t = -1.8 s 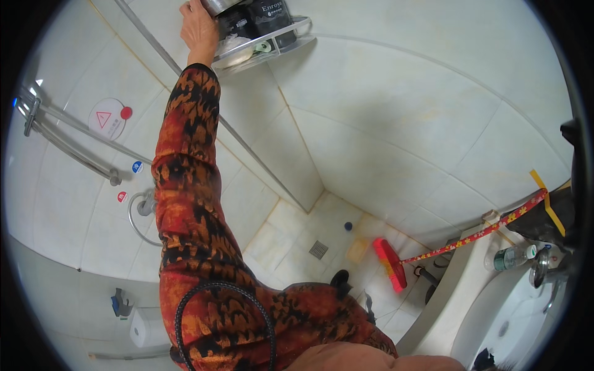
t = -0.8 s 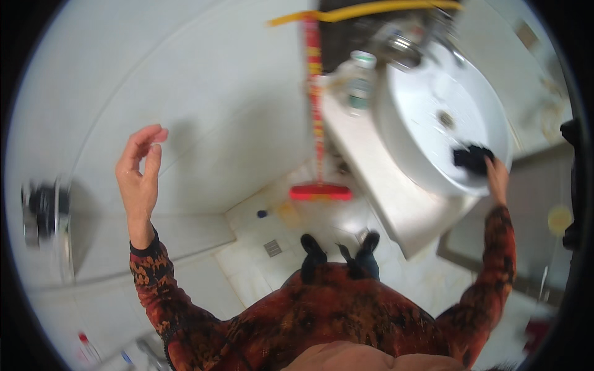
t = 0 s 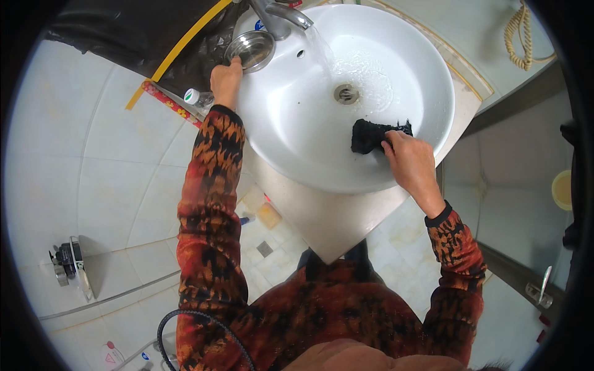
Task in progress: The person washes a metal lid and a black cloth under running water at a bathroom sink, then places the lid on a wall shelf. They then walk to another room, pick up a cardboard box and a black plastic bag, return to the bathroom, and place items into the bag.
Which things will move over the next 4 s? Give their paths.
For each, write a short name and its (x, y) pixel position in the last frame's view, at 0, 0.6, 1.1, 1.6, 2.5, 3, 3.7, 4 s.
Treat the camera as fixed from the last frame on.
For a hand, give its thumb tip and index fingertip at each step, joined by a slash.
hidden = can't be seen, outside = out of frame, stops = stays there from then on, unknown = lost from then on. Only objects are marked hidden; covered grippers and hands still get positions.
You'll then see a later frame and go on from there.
round steel lid: (251, 51) (310, 76) (328, 85) (324, 86) (346, 78) (340, 83) (327, 89) (317, 91)
black cloth: (374, 136) (372, 135) (366, 39) (342, 85) (346, 61) (334, 67) (340, 87) (364, 95)
left hand: (236, 61)/(229, 71) (283, 68)/(284, 73) (302, 75)/(303, 78) (296, 76)/(299, 77) (315, 56)/(315, 49) (308, 64)/(310, 58) (301, 63)/(303, 60) (289, 67)/(290, 66)
right hand: (387, 144)/(393, 143) (389, 138)/(396, 137) (350, 65)/(348, 58) (350, 90)/(349, 87) (350, 53)/(359, 55) (342, 57)/(348, 58) (338, 62)/(343, 61) (371, 66)/(366, 64)

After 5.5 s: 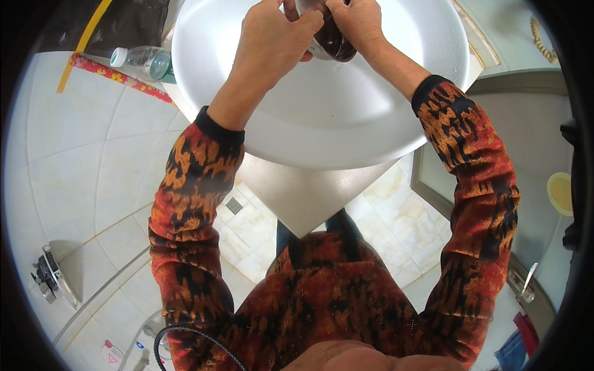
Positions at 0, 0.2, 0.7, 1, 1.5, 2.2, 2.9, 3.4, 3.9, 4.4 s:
round steel lid: (325, 30) (325, 31) (312, 29) (312, 31) (305, 39) (304, 7) (294, 2) (299, 0) (304, 6) (293, 7)
black cloth: (342, 7) (342, 11) (345, 23) (346, 31) (348, 44) hidden hidden hidden hidden hidden
left hand: (324, 6)/outside (322, 9)/outside (292, 5)/(295, 8) outside/(295, 7) (284, 3)/(292, 8) outside outside outside outside outside
right hand: outside outside outside/(324, 2) (319, 0)/(321, 1) (315, 10)/(312, 16) outside outside outside outside outside

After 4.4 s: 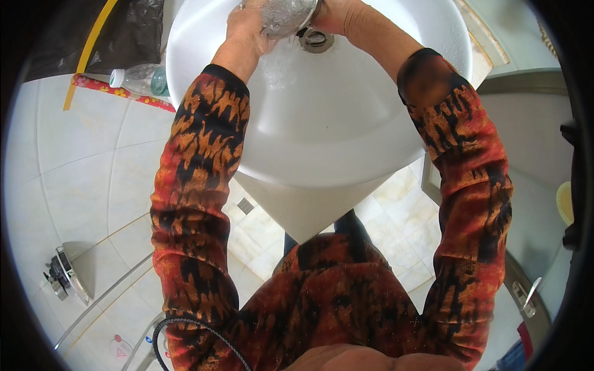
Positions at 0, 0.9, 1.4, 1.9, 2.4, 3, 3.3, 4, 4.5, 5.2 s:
round steel lid: (286, 13) (287, 21) (258, 20) (200, 53) (204, 52) (209, 56) (210, 58) (212, 56) (209, 58) (191, 51)
black cloth: hidden (316, 29) (405, 71) (256, 107) (240, 74) outside outside (293, 139) (427, 32) (262, 57)
left hand: outside outside outside (174, 67)/(176, 44) (176, 67)/(174, 46) (182, 63)/(179, 47) (182, 60)/(181, 48) (185, 53)/(188, 44) (179, 54)/(181, 47) (153, 62)/(163, 54)
right hand: outside outside (417, 95)/(431, 94) (278, 141)/(267, 128) (262, 68)/(245, 62) outside (413, 10)/outside (311, 181)/(319, 163) (442, 66)/(446, 62) (293, 72)/(268, 60)

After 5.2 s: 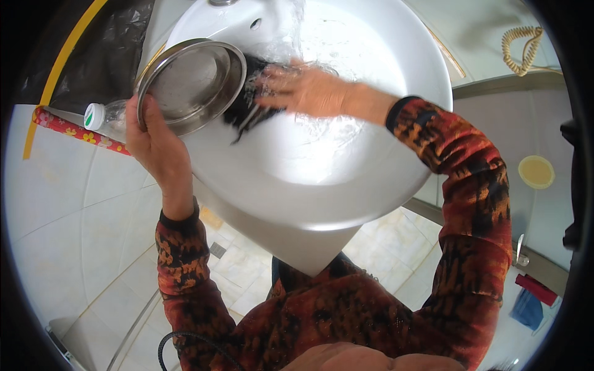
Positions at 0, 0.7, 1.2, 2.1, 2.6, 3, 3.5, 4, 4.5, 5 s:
round steel lid: (191, 86) (199, 90) (199, 90) (201, 90) (204, 94) (197, 89) (213, 92) (279, 52) (306, 40) (310, 36)
black cloth: (252, 96) (290, 54) (290, 54) (348, 131) (360, 9) (286, 30) (238, 133) (370, 125) (376, 116) (376, 114)
left hand: (145, 97)/(153, 88) (155, 90)/(161, 85) (160, 89)/(161, 80) (160, 90)/(163, 79) (165, 92)/(167, 77) (156, 94)/(156, 80) (176, 83)/(178, 66) (254, 29)/(254, 37) (284, 26)/(284, 29) (290, 23)/(288, 35)
right hand: (285, 112)/(259, 99) (317, 80)/(300, 56) (311, 68)/(299, 53) (355, 142)/(350, 141) (360, 6)/outside (300, 35)/(297, 29) (264, 131)/(255, 131) (397, 135)/(384, 126) (399, 135)/(391, 124) (399, 134)/(391, 121)

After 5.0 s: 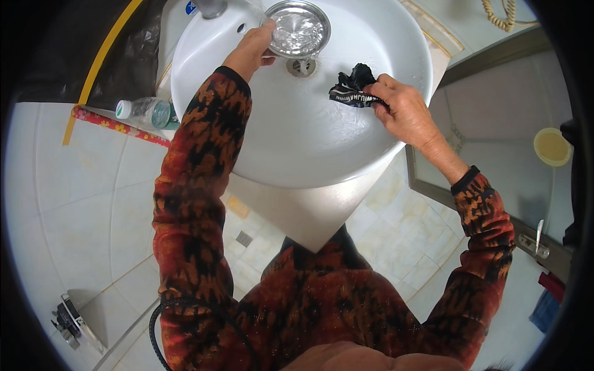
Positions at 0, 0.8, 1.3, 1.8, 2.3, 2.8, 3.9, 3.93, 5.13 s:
round steel lid: (296, 30) (244, 65) (209, 94) (190, 67) (185, 72) (186, 81) (189, 89) (187, 87) (187, 207)
black cloth: (355, 88) (344, 60) (323, 22) (278, 31) (264, 53) (231, 158) (339, 75) (335, 67) (329, 43)
left hand: (275, 22)/(279, 33) (217, 72)/(218, 68) (183, 109)/(183, 95) (167, 80)/(171, 80) (163, 80)/(168, 77) (160, 78)/(165, 73) (165, 93)/(172, 87) (162, 93)/(169, 87) (178, 217)/(182, 213)
right hand: (382, 105)/(370, 93) (372, 62)/(360, 53) (323, 12)/(319, 7) (277, 14)/outside (260, 44)/(255, 45) (257, 163)/(231, 154) (324, 68)/(319, 69) (315, 53)/(315, 57) (296, 18)/(316, 30)

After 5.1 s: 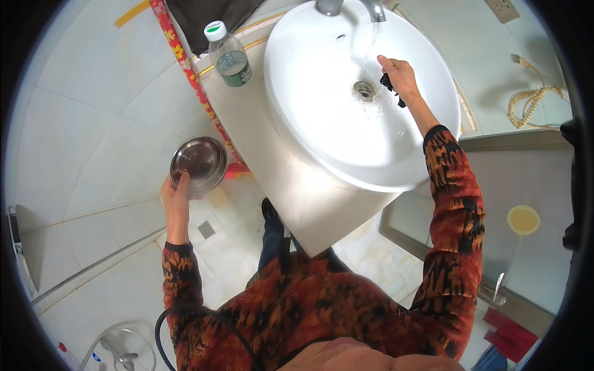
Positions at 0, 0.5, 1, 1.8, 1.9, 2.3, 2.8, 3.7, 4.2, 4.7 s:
round steel lid: (199, 166) (200, 159) (213, 126) (337, 94) (344, 96) (351, 99) (372, 112) (350, 107) (258, 108) (96, 229)
black cloth: (390, 85) (376, 50) (350, 0) (379, 127) (381, 128) (381, 135) (387, 140) (383, 151) (387, 162) hidden
left hand: (185, 172)/(189, 170) (184, 165)/(188, 162) (195, 135)/(201, 129) (319, 95)/(314, 93) (325, 99)/(318, 96) (334, 111)/(326, 94) (325, 115)/(341, 131) (307, 105)/(326, 103) (219, 113)/(232, 116) (91, 253)/(96, 248)
right hand: (378, 55)/(384, 71) outside (341, 3)/outside (362, 108)/(368, 124) (365, 107)/(372, 127) (368, 103)/(370, 125) (391, 104)/(384, 107) (375, 139)/(375, 138) (385, 147)/(384, 144) (379, 127)/(380, 129)

